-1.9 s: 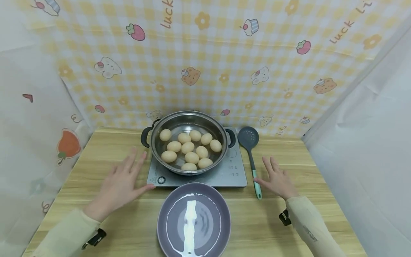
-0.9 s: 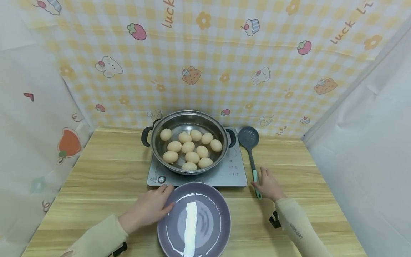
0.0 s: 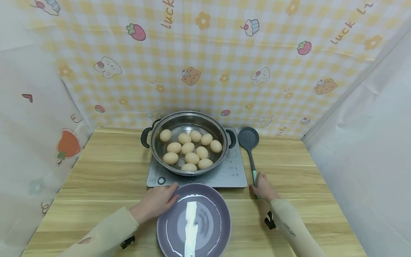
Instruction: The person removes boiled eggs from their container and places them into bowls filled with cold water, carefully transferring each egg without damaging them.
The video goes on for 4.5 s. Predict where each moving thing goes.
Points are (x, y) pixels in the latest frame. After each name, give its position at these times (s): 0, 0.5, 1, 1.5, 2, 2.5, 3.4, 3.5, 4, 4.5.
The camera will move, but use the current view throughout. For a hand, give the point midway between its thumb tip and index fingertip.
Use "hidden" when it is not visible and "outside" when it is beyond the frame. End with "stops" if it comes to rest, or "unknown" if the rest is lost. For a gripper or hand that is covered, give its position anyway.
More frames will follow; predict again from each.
gray slotted spoon with mint handle: (250, 153) (250, 152) (251, 151) (257, 148) (260, 138) (240, 134) (198, 142) (196, 144) (192, 150) (191, 156)
right hand: (254, 180) (256, 182) (258, 177) (268, 173) (281, 167) (269, 166) (234, 167) (232, 166) (228, 170) (226, 176)

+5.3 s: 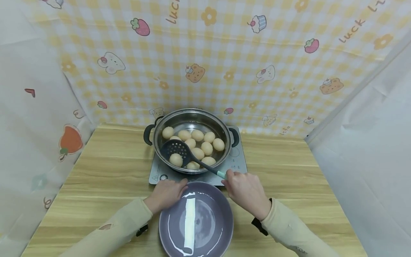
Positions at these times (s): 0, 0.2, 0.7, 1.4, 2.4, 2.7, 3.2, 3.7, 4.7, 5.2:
gray slotted spoon with mint handle: (193, 158) (195, 159) (198, 159) (202, 153) (223, 176) (223, 186) (226, 202) (223, 207) (219, 204) (223, 186)
light brown boiled egg: (176, 160) (177, 159) (174, 153) (192, 143) (209, 174) (209, 184) (210, 201) (200, 211) (197, 224) (197, 224)
right hand: (227, 183) (229, 181) (228, 179) (237, 173) (267, 197) (270, 210) (269, 226) (264, 229) (262, 227) (266, 211)

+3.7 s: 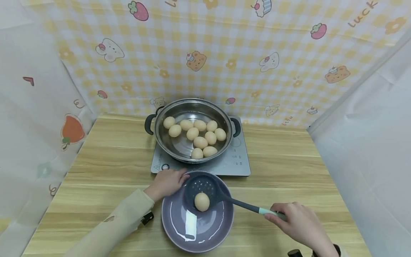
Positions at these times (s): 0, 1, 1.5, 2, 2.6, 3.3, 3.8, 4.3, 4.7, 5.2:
gray slotted spoon with mint handle: (224, 198) (221, 195) (224, 177) (214, 142) (210, 147) (208, 152) (208, 154) (207, 155) (209, 155) (219, 157)
light brown boiled egg: (202, 202) (200, 212) stops
light brown boiled egg: (197, 153) (197, 153) (197, 153) (197, 153) (197, 153) (192, 154) (188, 152) (187, 150) (194, 150) (202, 152)
right hand: (265, 220) (263, 218) (267, 202) (253, 171) (247, 171) (244, 176) (241, 180) (238, 182) (239, 181) (252, 183)

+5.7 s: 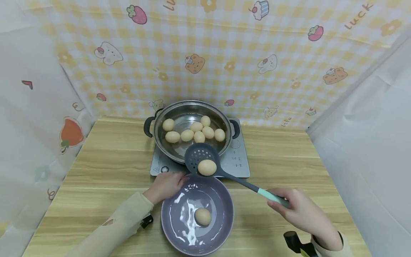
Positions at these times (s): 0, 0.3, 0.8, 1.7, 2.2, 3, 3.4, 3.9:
gray slotted spoon with mint handle: (223, 173) (226, 181) (229, 199) (221, 203) (221, 200) (220, 188) (226, 160) (223, 143)
light brown boiled egg: (207, 168) (210, 178) (207, 200) (193, 212) (191, 210) (186, 232) stops
right hand: (263, 202) (270, 210) (271, 221) (264, 220) (265, 218) (266, 207) (267, 186) (257, 170)

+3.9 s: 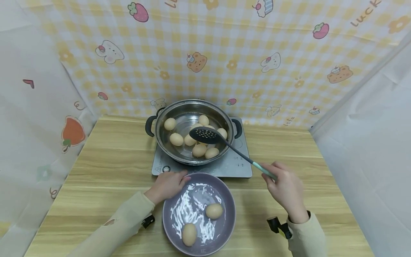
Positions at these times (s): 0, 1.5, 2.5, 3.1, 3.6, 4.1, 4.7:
gray slotted spoon with mint handle: (225, 143) (206, 153) (206, 157) (213, 160) (225, 165) (232, 176) (233, 195)
light brown boiled egg: (199, 150) (185, 156) (180, 148) (186, 149) (198, 155) (202, 169) (204, 199)
right hand: (259, 171) (240, 178) (233, 178) (246, 181) (262, 190) (272, 199) (280, 213)

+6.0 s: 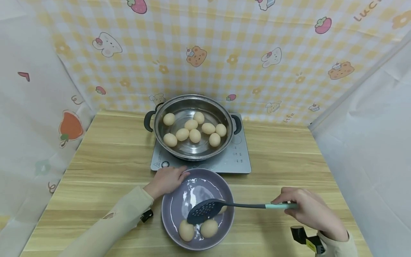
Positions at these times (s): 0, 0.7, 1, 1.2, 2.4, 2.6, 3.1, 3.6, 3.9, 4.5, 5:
gray slotted spoon with mint handle: (229, 205) (230, 185) (227, 158) (227, 144) (213, 144) (209, 149) (206, 151) (203, 153) (204, 153) (205, 153) (215, 153)
light brown boiled egg: (195, 136) (195, 136) (195, 136) (194, 137) (189, 148) (188, 152) (185, 152) (180, 147) (179, 147) (179, 144) (189, 143)
right hand: (278, 211) (278, 203) (271, 188) (262, 178) (246, 170) (244, 173) (240, 176) (234, 177) (233, 177) (232, 176) (247, 178)

